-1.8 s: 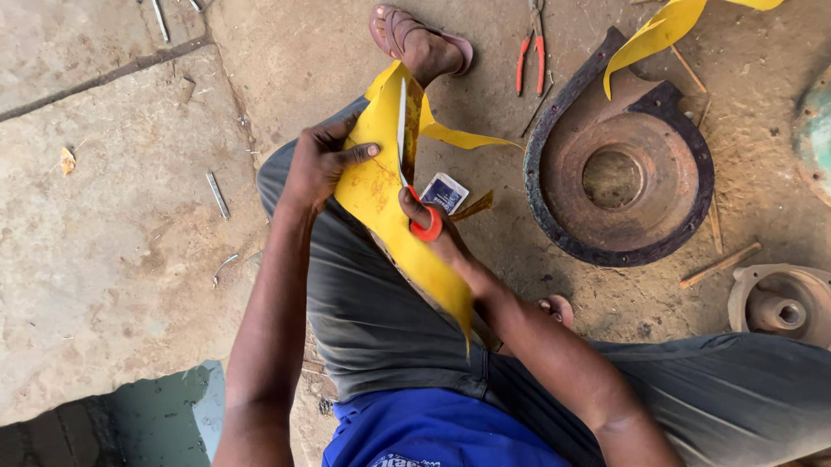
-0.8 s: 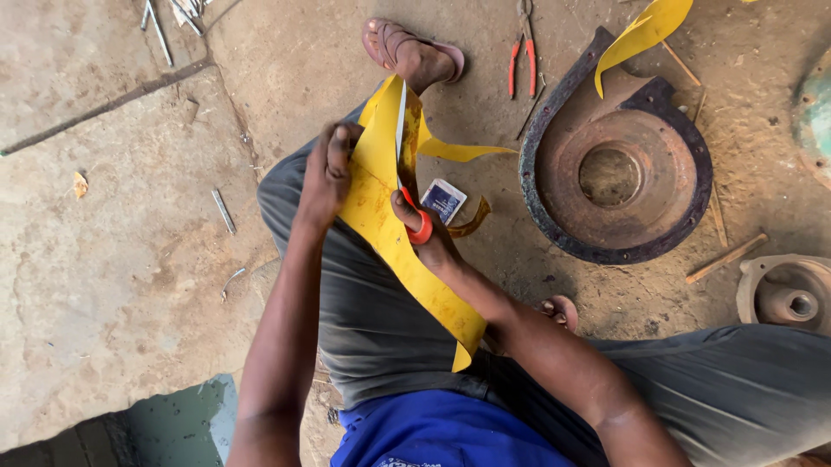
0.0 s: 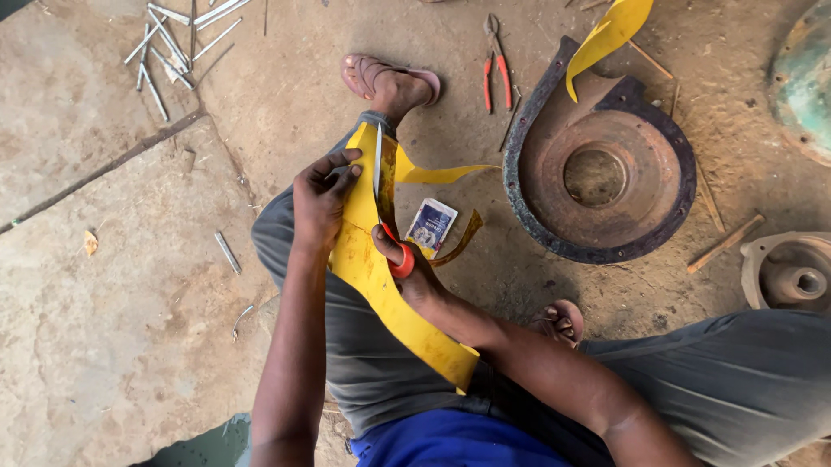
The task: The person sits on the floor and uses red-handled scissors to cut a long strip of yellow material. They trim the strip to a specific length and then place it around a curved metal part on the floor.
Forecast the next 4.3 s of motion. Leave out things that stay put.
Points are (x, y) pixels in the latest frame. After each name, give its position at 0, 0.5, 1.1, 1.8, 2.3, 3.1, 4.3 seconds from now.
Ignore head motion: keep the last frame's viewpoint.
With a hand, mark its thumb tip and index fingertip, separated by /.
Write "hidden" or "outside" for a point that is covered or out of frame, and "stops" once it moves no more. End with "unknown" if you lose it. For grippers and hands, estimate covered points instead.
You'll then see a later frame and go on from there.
left hand: (358, 168)/(358, 155) (361, 178)/(360, 164) (343, 147)/(352, 161) (344, 139)/(352, 149) (350, 154)/(351, 160) (356, 167)/(360, 171) (351, 148)/(356, 152)
right hand: (378, 231)/(366, 247) (385, 224)/(358, 229) (373, 239)/(364, 246) (364, 238)/(363, 265) (362, 240)/(359, 254) (369, 233)/(367, 263) (360, 229)/(363, 264)

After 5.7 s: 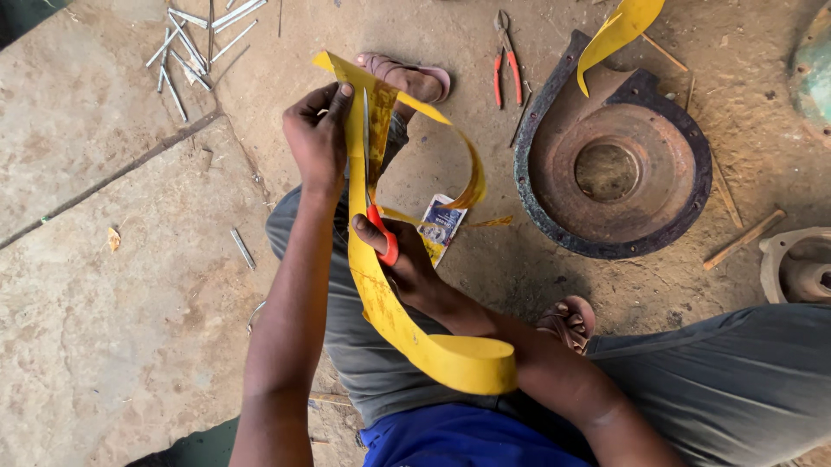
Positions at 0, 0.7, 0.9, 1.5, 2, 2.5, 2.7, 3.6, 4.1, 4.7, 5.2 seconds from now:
red-handled scissors: (370, 200) (371, 196) (380, 187) (371, 188) (377, 190) (381, 187) (385, 183) (398, 174) (391, 182) (386, 184) (388, 188)
long yellow sheet with brown stains: (360, 244) (359, 234) (370, 233) (361, 231) (362, 235) (351, 253) (351, 257) (398, 255) (385, 258) (389, 264) (386, 267)
left hand: (348, 89)/(349, 87) (337, 101)/(346, 97) (341, 105)/(351, 102) (337, 80)/(347, 99) (333, 90)/(348, 101) (340, 105)/(355, 117) (342, 110)/(358, 118) (357, 136)/(369, 143) (368, 81)/(357, 84) (347, 98)/(347, 106) (356, 124)/(357, 132)
right hand: (360, 217)/(369, 247) (364, 210)/(371, 246) (370, 204)/(371, 241) (361, 205)/(367, 239) (370, 208)/(366, 242) (379, 203)/(372, 242) (384, 197)/(373, 235) (396, 188)/(376, 222) (390, 200)/(368, 230) (386, 211)/(367, 238) (395, 201)/(367, 245)

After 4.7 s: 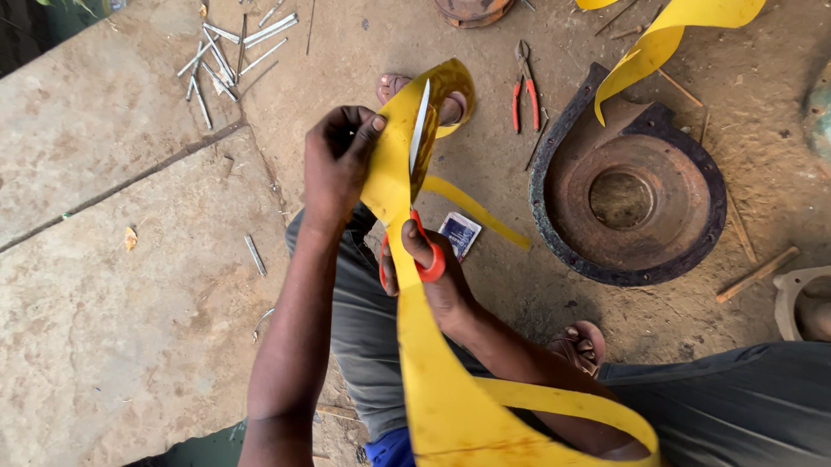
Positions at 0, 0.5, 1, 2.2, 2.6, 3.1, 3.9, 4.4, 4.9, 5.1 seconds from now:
red-handled scissors: (412, 201) (412, 205) (406, 206) (399, 215) (396, 215) (399, 213) (396, 216) (408, 206) (417, 206) (416, 210)
long yellow sheet with brown stains: (409, 279) (405, 282) (399, 287) (387, 288) (386, 287) (378, 291) (368, 267) (382, 261) (379, 284) (375, 291)
left hand: (379, 118)/(378, 125) (385, 143)/(386, 150) (384, 123)/(384, 128) (383, 150)/(388, 157) (376, 161)/(383, 168) (381, 178)/(386, 182) (421, 109)/(432, 107) (409, 132)/(405, 140) (415, 143)/(414, 154) (412, 147)/(412, 158)
right hand: (411, 227)/(388, 252) (420, 218)/(388, 260) (403, 232)/(388, 256) (394, 237)/(384, 267) (394, 236)/(382, 260) (399, 232)/(377, 256) (377, 242)/(372, 253) (391, 227)/(382, 246) (411, 224)/(397, 251) (413, 221)/(389, 258)

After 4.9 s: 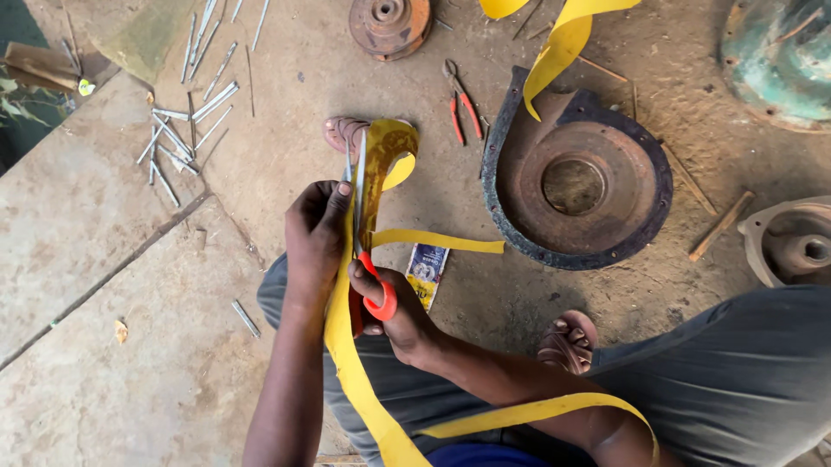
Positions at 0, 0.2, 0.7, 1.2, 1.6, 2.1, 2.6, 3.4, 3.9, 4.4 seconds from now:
long yellow sheet with brown stains: (340, 331) (338, 339) (329, 329) (335, 347) (329, 328) (318, 334) (322, 339) (324, 315) (385, 175) (356, 213)
left hand: (345, 188)/(349, 196) (344, 191)/(348, 201) (333, 192)/(339, 203) (340, 200)/(349, 213) (351, 182)/(350, 182) (351, 196)/(350, 210) (353, 198)/(355, 212) (348, 204)/(346, 211) (361, 175)/(355, 177) (342, 203)/(346, 204)
right hand: (356, 266)/(351, 294) (356, 263)/(344, 303) (345, 272)/(344, 305) (358, 269)/(348, 300) (351, 270)/(352, 294) (356, 268)/(341, 297) (357, 268)/(345, 298) (340, 284)/(334, 288) unknown

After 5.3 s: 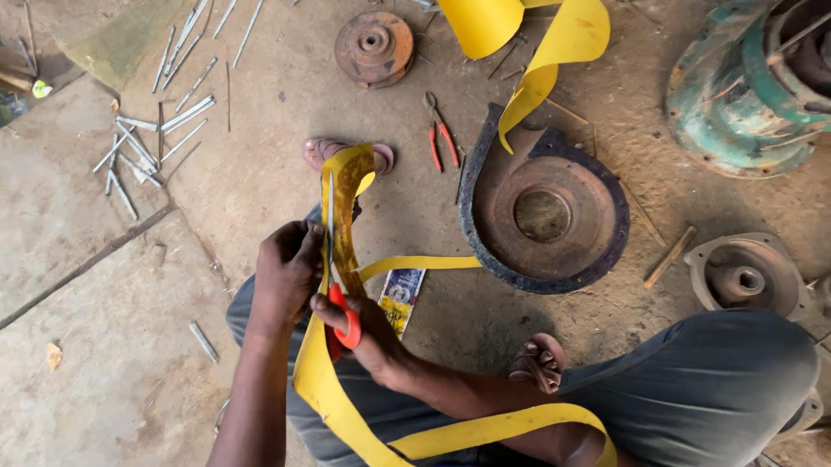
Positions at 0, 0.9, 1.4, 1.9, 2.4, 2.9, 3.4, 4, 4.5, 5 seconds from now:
red-handled scissors: (332, 276) (328, 278) (332, 270) (334, 267) (336, 265) (338, 262) (340, 261) (342, 259) (337, 262) (345, 261)
long yellow sheet with brown stains: (313, 370) (310, 362) (310, 330) (325, 225) (317, 356) (314, 344) (313, 345) stops
left hand: (317, 227)/(325, 240) (313, 217)/(314, 215) (317, 219)/(316, 229) (306, 216)/(308, 219) (319, 219)/(324, 223) (316, 179)/(322, 180) (305, 176)/(313, 179) (310, 186)/(317, 185) (303, 173)/(306, 172) (312, 187)/(314, 184)
right hand: (318, 301)/(323, 324) (309, 301)/(321, 310) (311, 294)/(308, 301) unknown

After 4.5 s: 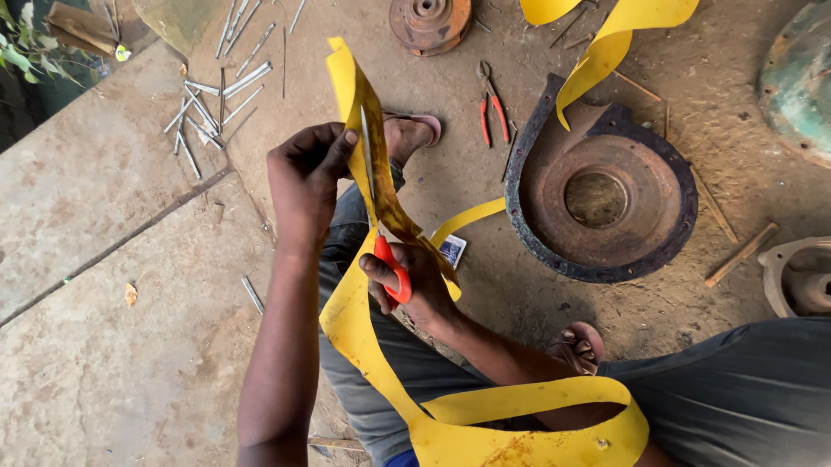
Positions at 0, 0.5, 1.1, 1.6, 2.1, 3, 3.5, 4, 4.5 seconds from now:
long yellow sheet with brown stains: (347, 314) (351, 314) (357, 301) (353, 248) (351, 246) (350, 308) (353, 313) (363, 313) (360, 317)
left hand: (350, 138)/(353, 137) (357, 153)/(359, 150) (368, 174)/(370, 171) (359, 174)/(359, 148) (350, 138)/(352, 146) (357, 146)/(357, 145) (359, 156)/(359, 157) (368, 174)/(369, 174) (354, 131)/(353, 127)
right hand: (364, 257)/(379, 278) (374, 257)/(366, 259) (384, 249)/(384, 275) (354, 266)/(375, 291) (356, 267)/(384, 299) (370, 261)/(371, 276) (374, 262)/(370, 272) (388, 256)/(379, 270) (367, 268)/(367, 275)

